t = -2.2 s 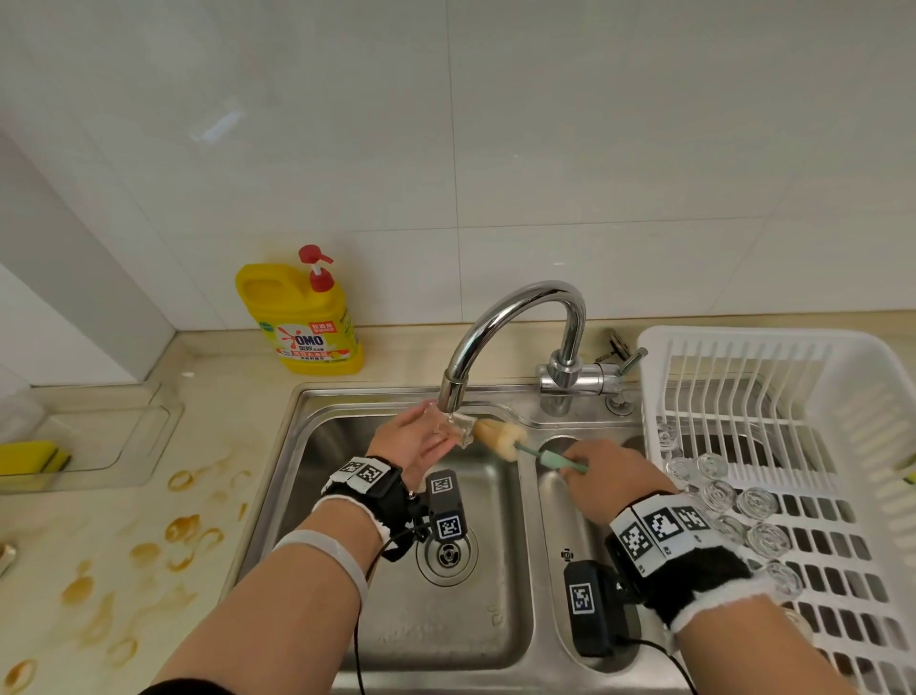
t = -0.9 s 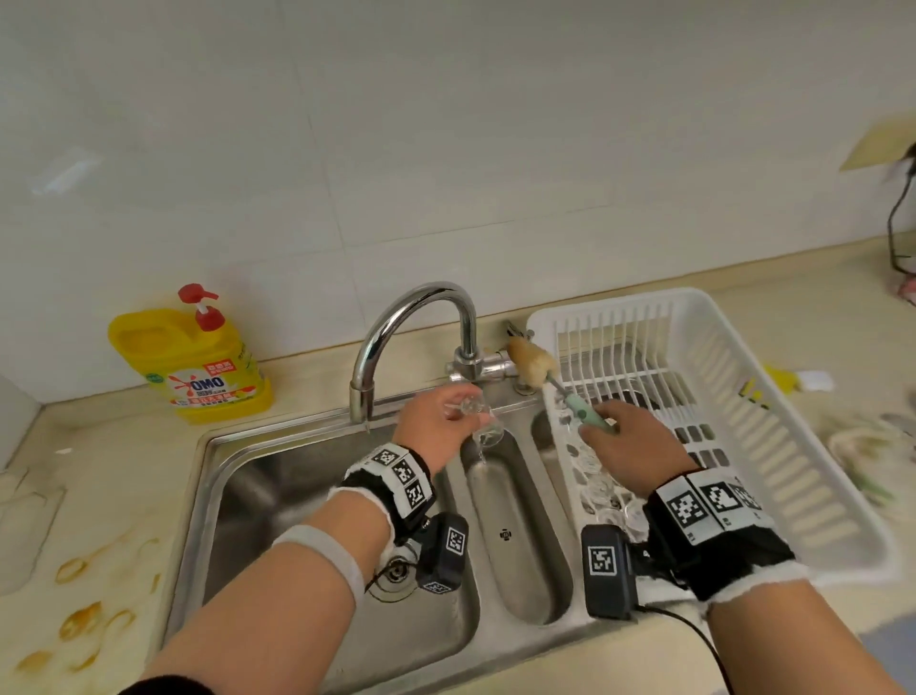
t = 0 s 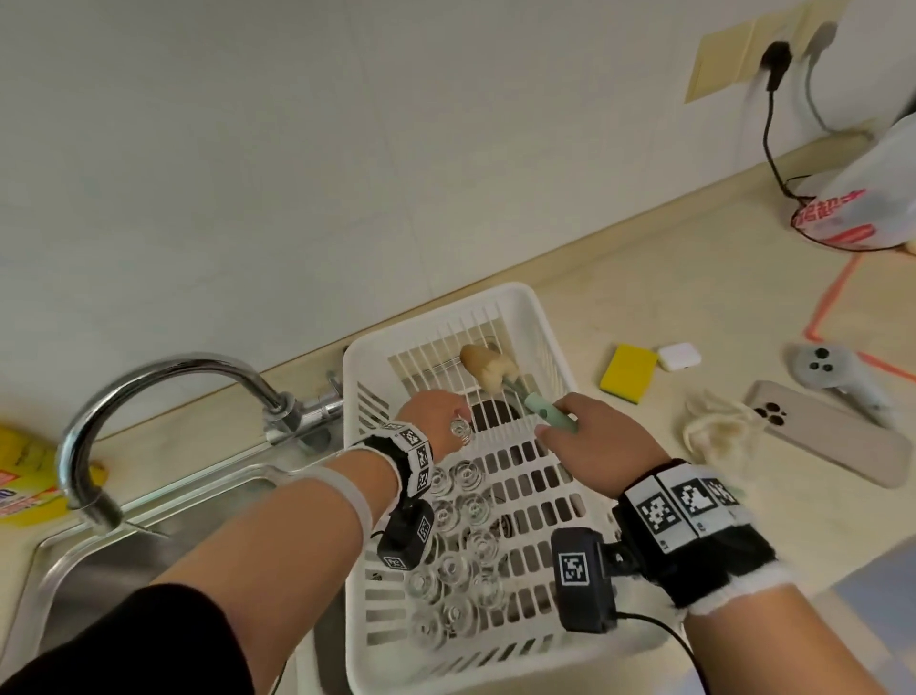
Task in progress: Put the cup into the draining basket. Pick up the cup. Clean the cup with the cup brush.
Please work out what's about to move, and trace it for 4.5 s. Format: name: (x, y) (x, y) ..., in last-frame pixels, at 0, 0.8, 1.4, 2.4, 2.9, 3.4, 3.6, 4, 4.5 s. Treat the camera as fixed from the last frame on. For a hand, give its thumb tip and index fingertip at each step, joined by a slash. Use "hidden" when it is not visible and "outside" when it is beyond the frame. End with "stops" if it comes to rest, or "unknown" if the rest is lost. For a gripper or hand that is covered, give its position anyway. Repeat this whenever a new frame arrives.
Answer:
cup brush with green handle and sponge head: (521, 390) (344, 464) outside outside outside (147, 571) (184, 552) (181, 538) (141, 558)
tall clear drinking glass: outside outside outside outside outside (73, 640) (123, 597) (157, 551) (178, 552)
left hand: (461, 436)/(467, 415) (274, 487)/(278, 492) outside outside outside (87, 669)/(88, 626) (105, 629)/(105, 605) (97, 558)/(138, 566) (114, 549)/(157, 556)
right hand: (537, 421)/(548, 426) (373, 473)/(397, 481) outside outside outside (199, 582)/(181, 576) (227, 556)/(217, 548) (216, 543)/(209, 532) (175, 539)/(172, 533)

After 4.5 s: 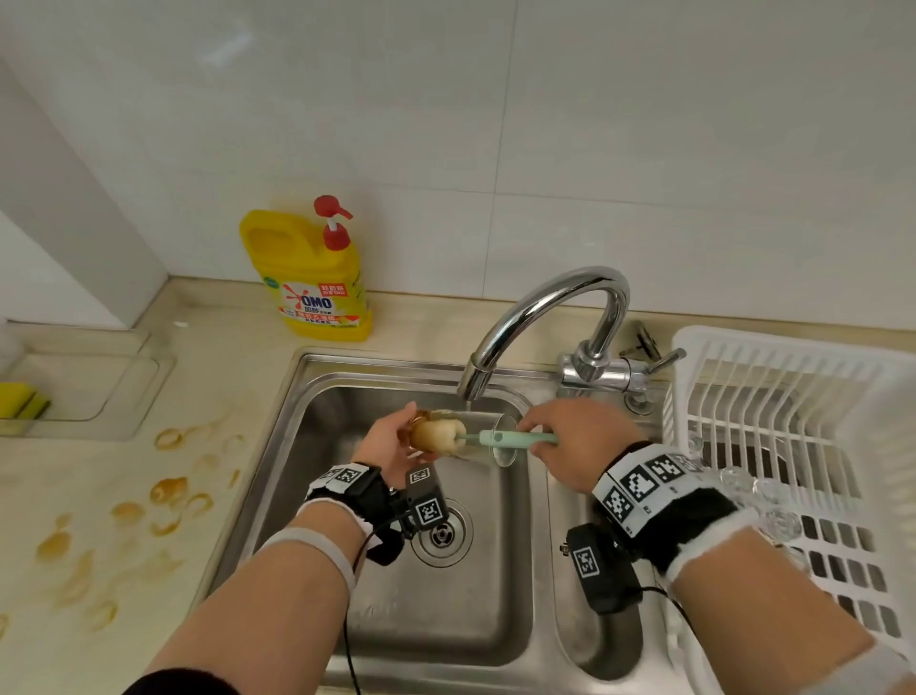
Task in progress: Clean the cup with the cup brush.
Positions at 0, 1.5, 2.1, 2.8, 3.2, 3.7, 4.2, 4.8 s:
cup brush with green handle and sponge head: (484, 437) (462, 412) (467, 425) (471, 427) (465, 413) (465, 426) (509, 450) (553, 431)
tall clear drinking glass: (461, 437) (432, 419) (441, 431) (445, 432) (437, 425) (422, 430) (430, 432) (427, 419)
left hand: (417, 406)/(433, 429) (387, 401)/(415, 433) (403, 413)/(422, 437) (408, 412)/(417, 436) (401, 408)/(409, 432) (383, 402)/(388, 418) (399, 396)/(378, 390) (386, 400)/(388, 421)
right hand: (529, 439)/(515, 430) (503, 400)/(505, 398) (501, 416)/(487, 414) (508, 409)/(489, 412) (504, 403)/(485, 401) (511, 420)/(494, 418) (563, 452)/(552, 456) (607, 439)/(589, 428)

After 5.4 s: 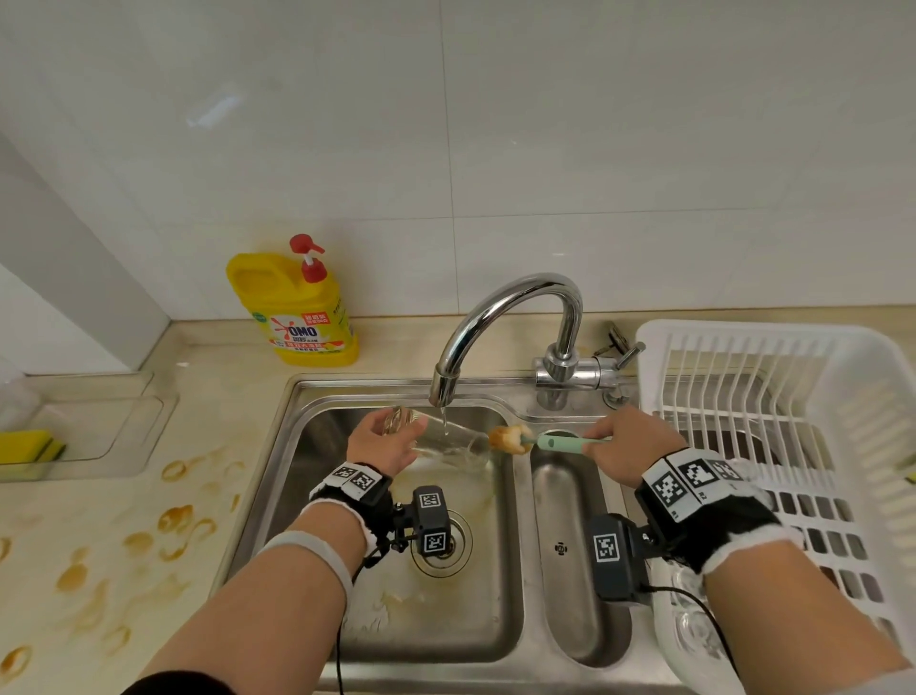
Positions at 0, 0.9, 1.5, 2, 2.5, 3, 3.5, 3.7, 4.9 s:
cup brush with green handle and sponge head: (545, 441) (449, 420) (436, 425) (432, 426) (443, 434) (440, 416) (439, 428) (450, 422) (435, 436)
tall clear drinking glass: (437, 438) (427, 428) (412, 434) (419, 436) (428, 438) (423, 431) (428, 435) (432, 435) (425, 440)
left hand: (424, 419)/(395, 409) (385, 418)/(405, 437) (372, 422)/(387, 441) (386, 434)/(405, 453) (388, 429)/(400, 448) (385, 420)/(393, 440) (389, 421)/(394, 441) (391, 422)/(401, 441) (382, 428)/(395, 451)
right hand: (588, 441)/(573, 447) (485, 408)/(472, 403) (473, 410)/(464, 418) (463, 403)/(455, 410) (470, 412)/(473, 424) (479, 403)/(472, 417) (469, 408)/(460, 416) (482, 406)/(476, 415) (463, 423)/(496, 439)

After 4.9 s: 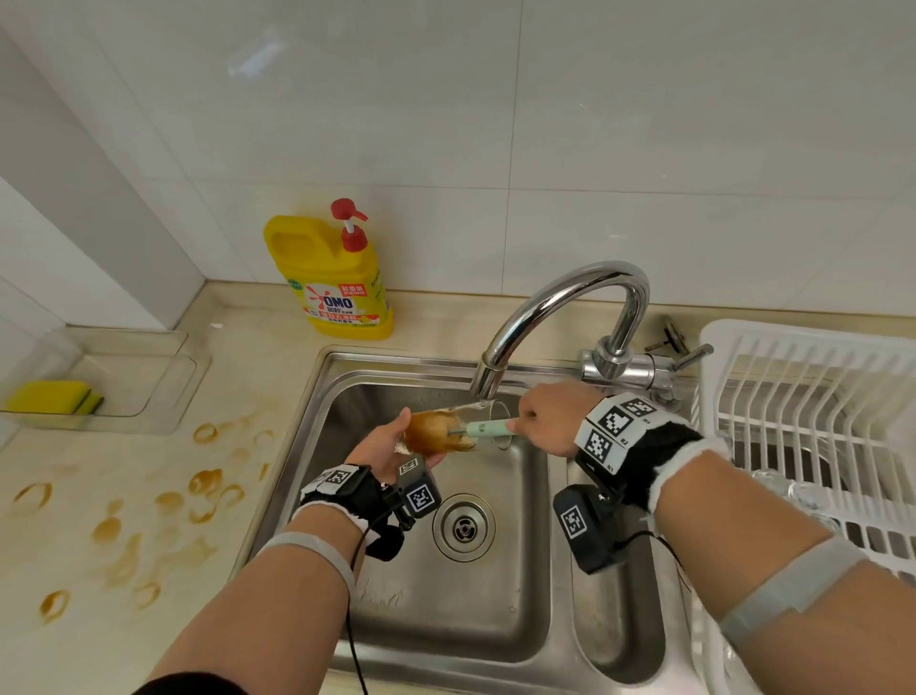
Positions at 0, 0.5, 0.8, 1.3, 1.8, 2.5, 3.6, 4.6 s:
cup brush with green handle and sponge head: (474, 428) (563, 433) (564, 440) (577, 434) (573, 416) (508, 422) (496, 421) (487, 408)
tall clear drinking glass: (458, 427) (433, 431) (429, 434) (445, 419) (448, 426) (475, 420) (462, 425) (457, 417)
left hand: (414, 411)/(426, 435) (417, 403)/(388, 408) (424, 419)/(391, 406) (397, 411)/(414, 430) (406, 411)/(417, 433) (429, 402)/(443, 424) (429, 418)/(445, 427) (439, 419)/(453, 429)
right hand: (505, 417)/(539, 437) (591, 427)/(612, 445) (601, 450)/(609, 461) (625, 445)/(618, 470) (618, 411)/(602, 416) (542, 417)/(529, 415) (536, 413)/(517, 413) (518, 405)/(511, 409)

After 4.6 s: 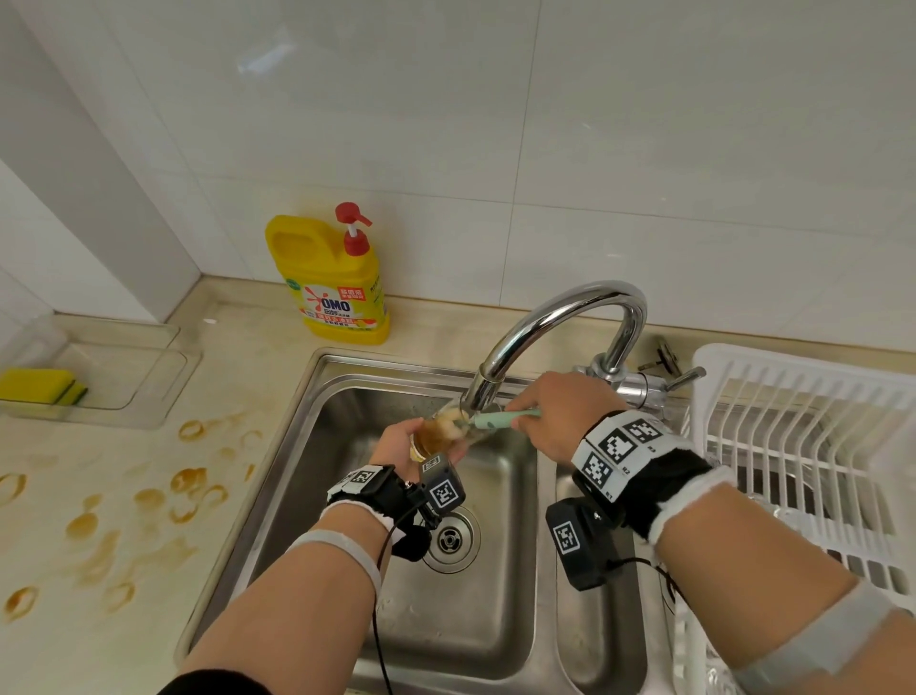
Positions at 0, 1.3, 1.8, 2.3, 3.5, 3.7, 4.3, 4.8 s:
cup brush with green handle and sponge head: (481, 420) (469, 436) (474, 429) (485, 423) (578, 443) (592, 447) (602, 455) (614, 466)
tall clear drinking glass: (449, 427) (456, 438) (456, 432) (437, 430) (457, 426) (472, 425) (461, 427) (457, 471)
left hand: (432, 428)/(445, 438) (425, 420)/(422, 439) (424, 417)/(425, 437) (404, 417)/(410, 437) (413, 415)/(440, 440) (444, 414)/(463, 433) (490, 445)/(469, 402) (494, 487)/(459, 429)
right hand: (513, 418)/(505, 422) (500, 427)/(494, 440) (508, 422)/(508, 438) (525, 413)/(517, 425) (625, 448)/(605, 448) (635, 454)/(619, 451) (646, 471)/(625, 463) (666, 487)/(656, 499)

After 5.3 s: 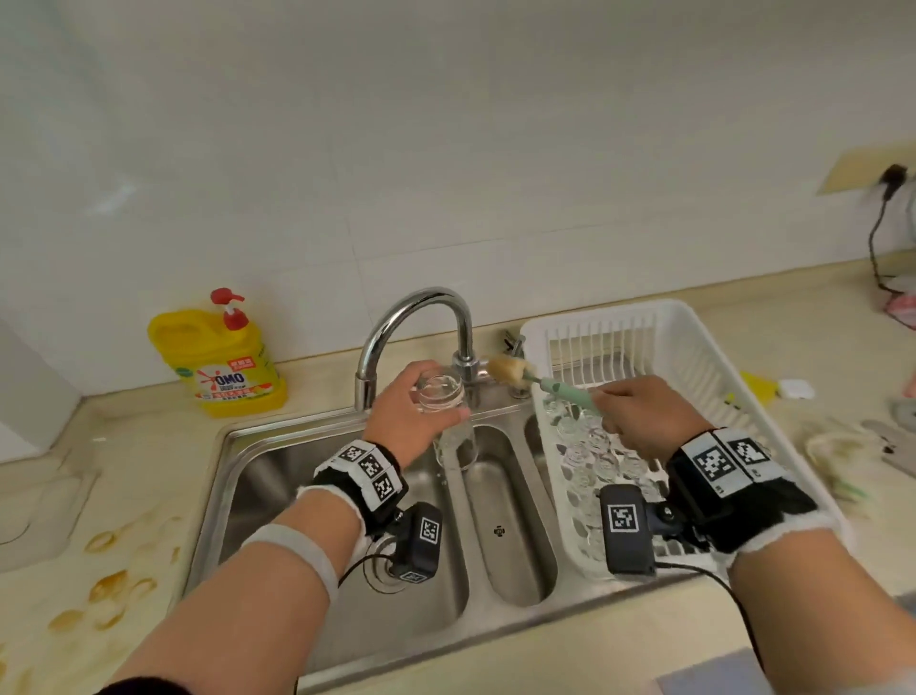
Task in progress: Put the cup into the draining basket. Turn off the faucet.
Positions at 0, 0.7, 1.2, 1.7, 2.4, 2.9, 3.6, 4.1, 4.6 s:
cup brush with green handle and sponge head: (548, 384) (800, 416) (788, 402) (712, 363) (612, 309) (615, 321) (364, 460) (81, 498) outside
tall clear drinking glass: (447, 416) (702, 445) (710, 499) (705, 503) (705, 503) (705, 503) hidden hidden hidden
left hand: (470, 417)/(449, 375) (720, 477)/(721, 425) (726, 531)/(725, 482) (623, 402)/(618, 401) (519, 381)/(528, 334) (518, 381)/(528, 332) (267, 536)/(269, 528) outside outside
right hand: (599, 394)/(587, 413) (870, 471)/(835, 481) (847, 434)/(830, 458) (744, 387)/(748, 410) (645, 316)/(650, 339) (645, 329)/(654, 353) (411, 449)/(416, 457) (116, 492)/(156, 483) (30, 486)/(46, 469)

